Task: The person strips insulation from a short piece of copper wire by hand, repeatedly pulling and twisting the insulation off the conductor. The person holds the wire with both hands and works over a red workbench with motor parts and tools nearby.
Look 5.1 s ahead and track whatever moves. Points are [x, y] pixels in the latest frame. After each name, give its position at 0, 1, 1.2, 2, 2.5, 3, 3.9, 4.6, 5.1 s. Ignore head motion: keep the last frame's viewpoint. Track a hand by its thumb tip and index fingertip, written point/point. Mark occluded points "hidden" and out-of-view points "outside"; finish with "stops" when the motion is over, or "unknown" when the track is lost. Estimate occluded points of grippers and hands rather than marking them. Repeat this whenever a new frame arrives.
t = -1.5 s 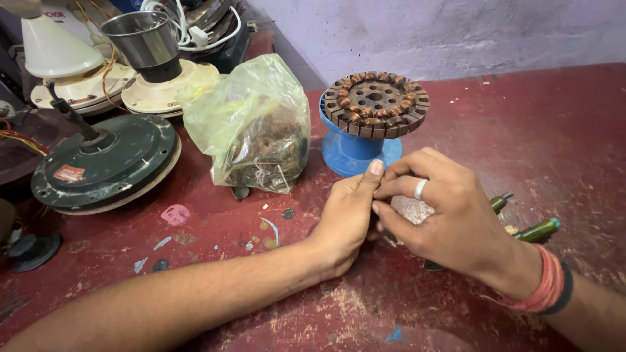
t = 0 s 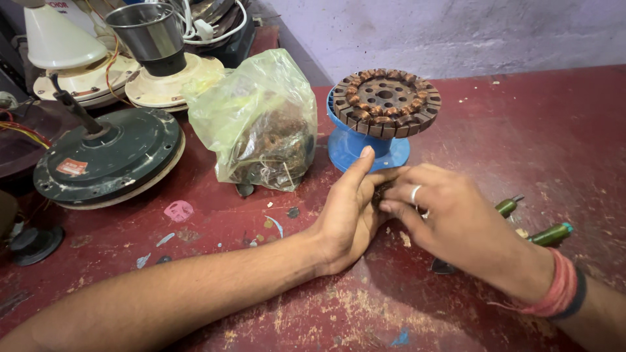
thin copper wire: [379, 194] [396, 172] [392, 176] [394, 182] [392, 185] [386, 184] [394, 185] [403, 182] [410, 186]
left hand: [364, 149]/[414, 171] [388, 175]/[404, 176] [389, 177]/[393, 170] [388, 173]/[398, 178] [387, 177]/[408, 179] [379, 171]/[382, 180] [391, 182]/[400, 184] [390, 185]/[412, 186] [409, 204]/[428, 210]
right hand: [386, 209]/[380, 193] [405, 174]/[397, 168] [403, 183]/[397, 171] [398, 193]/[397, 185] [398, 193]/[396, 183] [395, 190]/[397, 177] [409, 194]/[395, 172] [415, 163]/[409, 161] [430, 152]/[418, 144]

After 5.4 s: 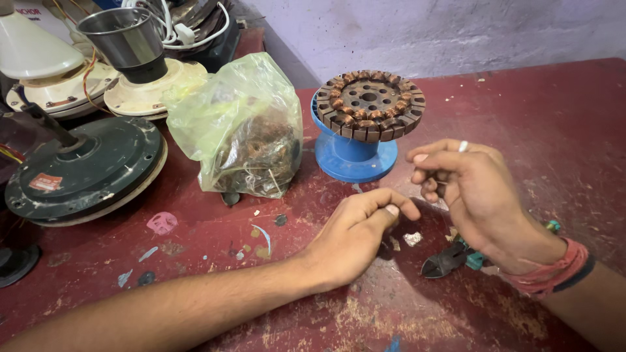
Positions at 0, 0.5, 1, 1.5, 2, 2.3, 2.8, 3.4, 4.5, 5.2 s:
thin copper wire: [401, 188] [369, 185] [366, 176] [379, 163] [380, 190] [387, 188] [398, 186] [378, 194] [379, 159] [392, 158]
left hand: [394, 210]/[413, 219] [355, 178]/[365, 179] [335, 166]/[345, 177] [349, 169]/[353, 189] [377, 190]/[366, 219] [389, 207]/[355, 232] [389, 193]/[371, 227] [374, 197]/[382, 207] [363, 162]/[365, 175] [374, 167]/[374, 171]
right hand: [427, 160]/[414, 159] [388, 194]/[380, 198] [403, 177]/[398, 187] [435, 144]/[426, 152] [394, 188]/[387, 192] [404, 171]/[385, 176] [413, 172]/[408, 179] [372, 192]/[358, 178] [404, 154]/[389, 154] [428, 142]/[415, 147]

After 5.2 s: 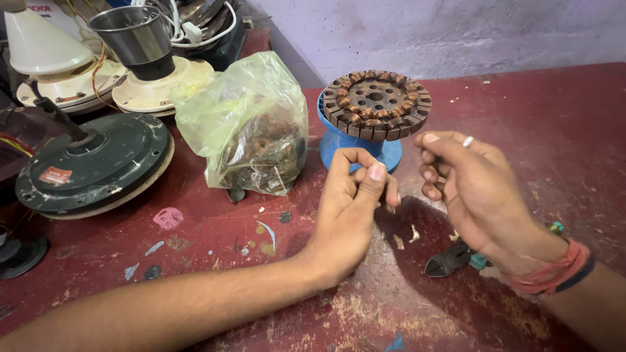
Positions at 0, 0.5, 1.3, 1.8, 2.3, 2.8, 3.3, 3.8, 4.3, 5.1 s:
thin copper wire: [396, 158] [377, 190] [402, 168] [378, 201] [403, 170] [401, 170] [382, 191] [406, 179] [375, 189] [401, 196]
left hand: [378, 166]/[378, 171] [375, 190]/[390, 197] [386, 187]/[373, 220] [388, 180]/[400, 184] [388, 186]/[393, 207] [382, 181]/[385, 204] [383, 175]/[393, 188] [406, 195]/[414, 206] [369, 172]/[391, 184] [405, 214]/[414, 219]
right hand: [432, 143]/[419, 147] [386, 186]/[376, 182] [430, 147]/[423, 141] [378, 219]/[376, 216] [430, 147]/[427, 149] [437, 151]/[435, 149] [387, 199]/[382, 203] [423, 150]/[415, 153] [383, 198]/[374, 198] [402, 175]/[397, 171]

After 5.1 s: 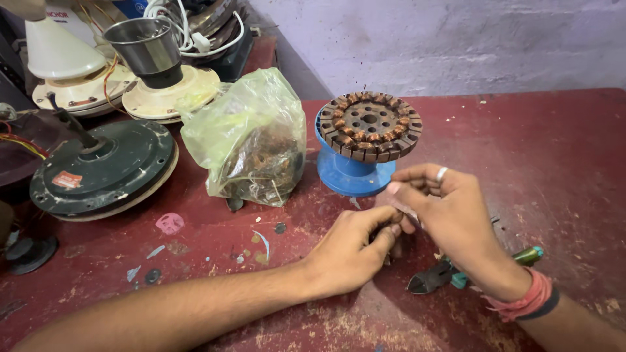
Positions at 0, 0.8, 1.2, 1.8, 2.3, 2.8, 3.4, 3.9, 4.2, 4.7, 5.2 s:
thin copper wire: [394, 210] [373, 200] [384, 199] [384, 196] [363, 202] [382, 200] [372, 197] [389, 206] [397, 191] [386, 188] [376, 199]
left hand: [396, 228]/[405, 233] [373, 194]/[382, 209] [386, 209]/[396, 219] [379, 207]/[397, 207] [366, 180]/[379, 184] [378, 210]/[392, 202] [365, 191]/[378, 194] [393, 222]/[395, 234] [389, 206]/[400, 205] [377, 192]/[391, 197] [375, 184]/[381, 201]
right hand: [396, 190]/[392, 185] [386, 203]/[380, 195] [388, 187]/[382, 180] [399, 181]/[390, 170] [376, 231]/[360, 213] [391, 188]/[389, 178] [385, 203]/[379, 192] [389, 188]/[389, 186] [417, 168]/[413, 164] [408, 181]/[403, 181] [380, 211]/[373, 210]

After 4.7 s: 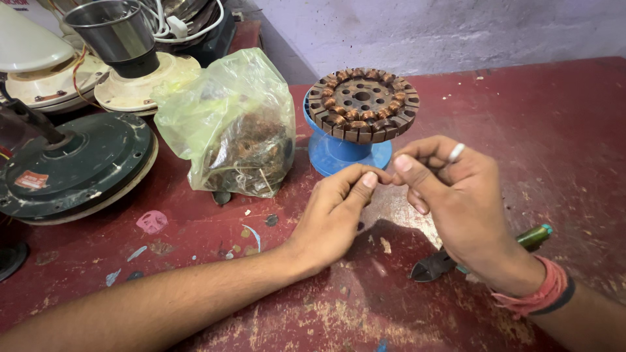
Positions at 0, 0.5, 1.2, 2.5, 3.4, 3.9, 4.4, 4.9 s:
thin copper wire: [382, 172] [372, 184] [387, 175] [385, 186] [385, 186] [385, 184] [384, 179] [385, 168]
left hand: [373, 177]/[388, 182] [371, 169]/[378, 186] [377, 178]/[372, 204] [388, 181]/[387, 190] [387, 180]/[385, 192] [389, 178]/[389, 184] [375, 188]/[393, 178] [379, 178]/[387, 189]
right hand: [405, 163]/[399, 163] [377, 197]/[370, 197] [406, 164]/[398, 166] [338, 284]/[326, 277] [338, 302]/[323, 297] [347, 300]/[328, 298] [398, 125]/[397, 144] [399, 152]/[393, 140]

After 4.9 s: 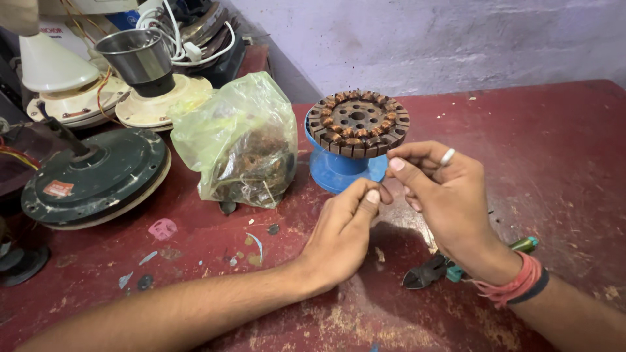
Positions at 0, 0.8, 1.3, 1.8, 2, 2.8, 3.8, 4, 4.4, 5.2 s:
thin copper wire: [382, 182] [375, 188] [382, 178] [376, 186] [383, 192] [381, 190] [385, 207] [389, 188] [389, 184] [386, 198]
left hand: [376, 191]/[385, 203] [377, 193]/[388, 196] [376, 183]/[382, 190] [377, 187]/[380, 199] [390, 201]/[392, 207] [382, 197]/[387, 206] [398, 216]/[396, 222] [390, 200]/[395, 202] [379, 199]/[390, 203] [397, 207]/[395, 212]
right hand: [395, 167]/[390, 155] [380, 171]/[380, 173] [398, 166]/[395, 169] [382, 176]/[383, 189] [384, 172]/[380, 173] [387, 176]/[384, 178] [375, 184]/[371, 177] [397, 160]/[386, 158] [405, 157]/[396, 157] [381, 179]/[381, 172]

